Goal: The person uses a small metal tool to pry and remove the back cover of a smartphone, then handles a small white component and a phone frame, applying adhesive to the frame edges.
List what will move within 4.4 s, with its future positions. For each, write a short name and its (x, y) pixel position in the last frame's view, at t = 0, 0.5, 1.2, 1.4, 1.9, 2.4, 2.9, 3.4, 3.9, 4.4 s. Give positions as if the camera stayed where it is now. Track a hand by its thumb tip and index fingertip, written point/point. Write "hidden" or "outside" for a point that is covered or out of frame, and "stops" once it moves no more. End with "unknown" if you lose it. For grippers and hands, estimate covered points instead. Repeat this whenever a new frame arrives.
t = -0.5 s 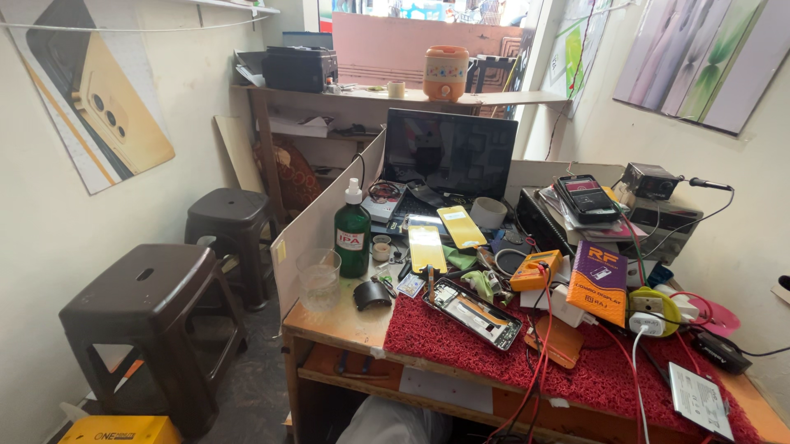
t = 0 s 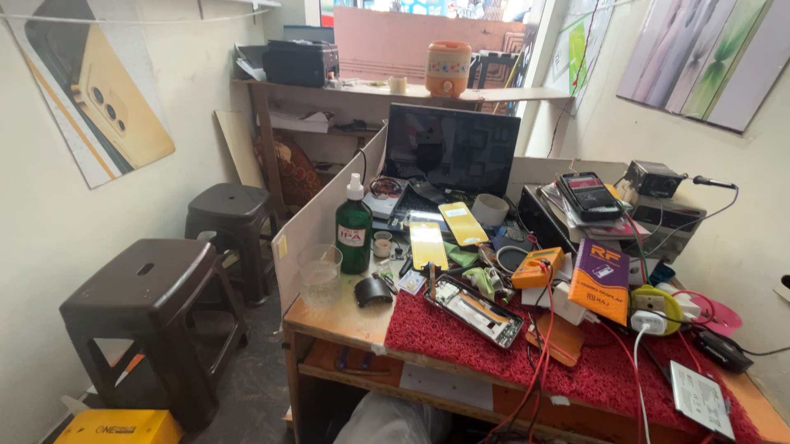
small razor blade: hidden hidden outside outside outside outside outside outside outside (493, 383)

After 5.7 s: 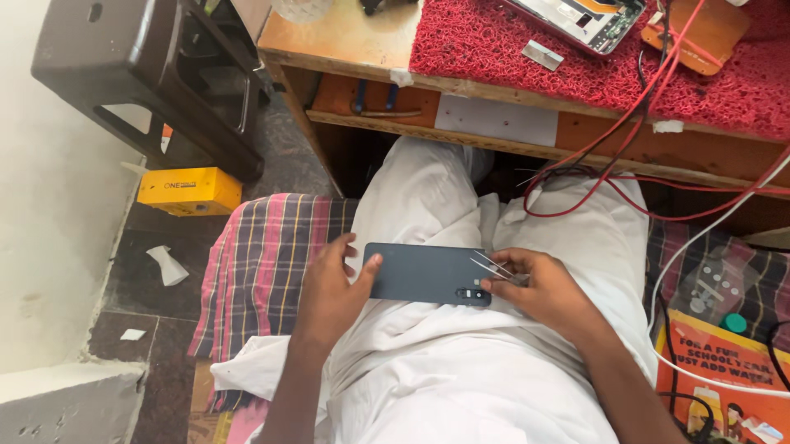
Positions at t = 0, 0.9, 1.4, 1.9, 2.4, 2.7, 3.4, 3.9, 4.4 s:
dark blue-grey phone back cover: (427, 274) (466, 239) (487, 240) (469, 236) (467, 240) (476, 234) outside outside outside
metal tweezers: (499, 269) (533, 239) (547, 224) outside outside outside stops
left hand: (378, 259)/(355, 235) (440, 253)/(464, 255) (467, 269)/(475, 258) (453, 254)/(465, 252) (452, 258)/(462, 256) (447, 257)/(460, 259) (450, 250)/(473, 254) (450, 244)/(474, 252) (447, 238)/(472, 249)
right hand: (489, 284)/(492, 263) (506, 252)/(505, 257) (527, 238)/(522, 234) (780, 167)/outside (781, 92)/outside (552, 238)/(557, 223) outside outside (539, 50)/outside

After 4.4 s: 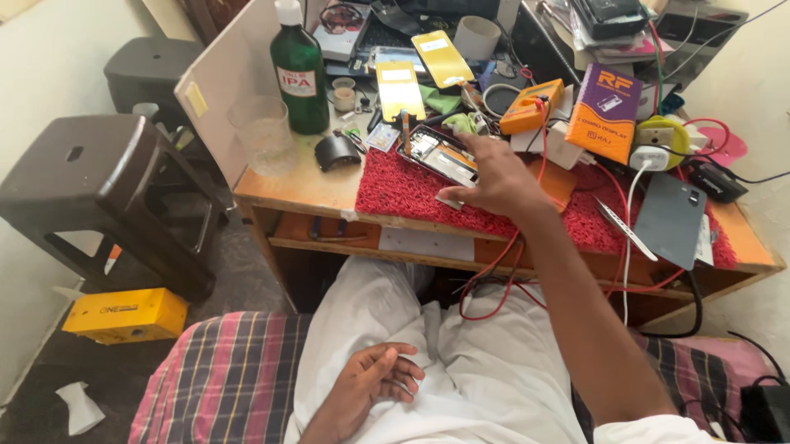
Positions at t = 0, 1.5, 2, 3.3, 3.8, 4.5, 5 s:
opened phone frame with orange flex cable: (447, 157) (447, 157) (449, 155) hidden hidden (359, 351) (369, 366)
white glue tube: hidden hidden hidden hidden hidden (490, 161) (490, 215)
light green cloth: (462, 125) (462, 125) (462, 125) (462, 125) (462, 125) (461, 192) (436, 262)
right hand: (445, 198)/(466, 130) (432, 150)/(445, 116) (436, 176)/(451, 132) (462, 97)/(488, 94) (492, 79)/(504, 69) (505, 176)/(510, 168) (507, 230)/(514, 220)

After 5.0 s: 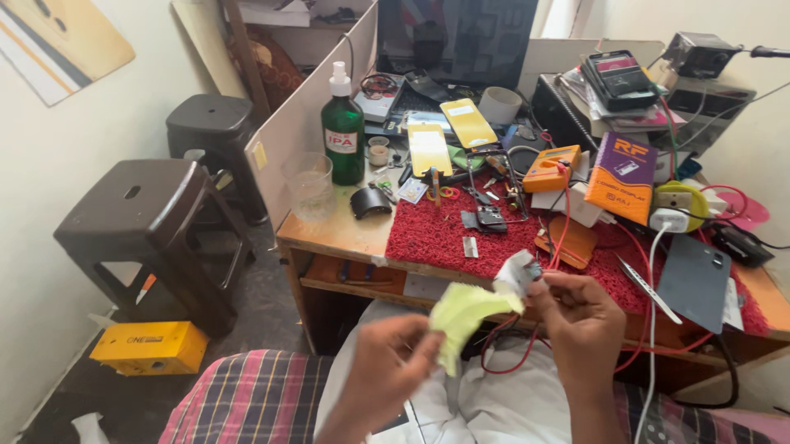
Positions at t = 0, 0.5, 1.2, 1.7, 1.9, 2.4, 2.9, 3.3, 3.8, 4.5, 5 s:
white glue tube: (518, 274) (506, 308) (479, 380) (490, 362) (501, 360) (497, 361) (492, 355) (481, 364) (524, 369) (550, 406) (530, 392)
light green cloth: (465, 317) (416, 214) (415, 223) stops
left hand: (438, 327)/(442, 327) (461, 241)/(456, 226) (472, 352)/(471, 357) (477, 364)/(483, 375) (483, 373)/(491, 383) (495, 388)/(484, 394) (491, 388)/(485, 371) (491, 390)/(475, 386) (489, 378)/(478, 359) (531, 415)/(519, 378) (522, 419)/(522, 369)
right hand: (536, 289)/(542, 280) (530, 305)/(529, 295) (491, 364)/(487, 355) (508, 378)/(502, 372) (517, 379)/(517, 380) (499, 398)/(503, 360) (501, 385)/(501, 346) (490, 392)/(489, 348) (532, 386)/(514, 357) (556, 428)/(543, 384) (526, 420)/(533, 379)

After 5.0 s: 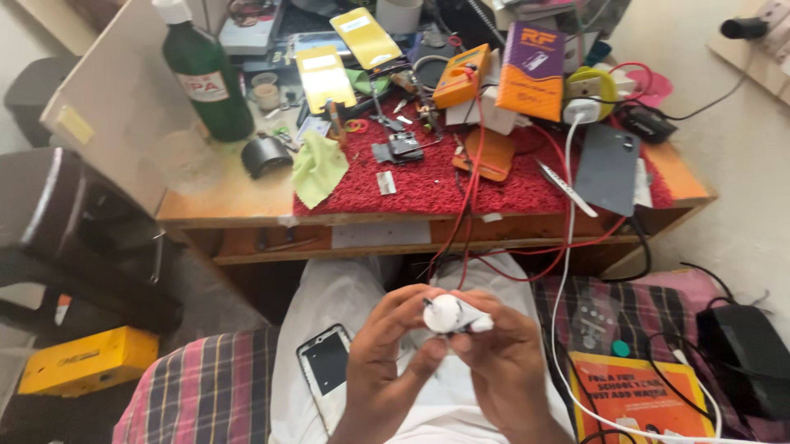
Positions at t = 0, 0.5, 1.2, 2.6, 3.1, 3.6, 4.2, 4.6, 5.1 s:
metal tweezers: (568, 190) (568, 190) (545, 174) (379, 340) (375, 338) (384, 337) (376, 334) (382, 332) (393, 324)
white glue tube: (454, 316) (385, 291) (392, 287) (395, 319) (395, 317) (395, 318) (404, 320) (408, 319) (412, 321)
left hand: (446, 346)/(441, 297) (376, 304)/(394, 281) (384, 294)/(404, 276) (405, 339)/(382, 290) (405, 339)/(381, 291) (405, 338)/(382, 290) (411, 341)/(394, 294) (413, 336)/(413, 301) (419, 340)/(412, 300)
right hand: (455, 341)/(458, 301) (526, 205)/(536, 188) (570, 186)/(581, 181) (481, 335)/(467, 303) (478, 330)/(467, 303) (476, 333)/(466, 306) (479, 315)/(472, 300) (460, 317)/(463, 291) (468, 314)/(478, 292)

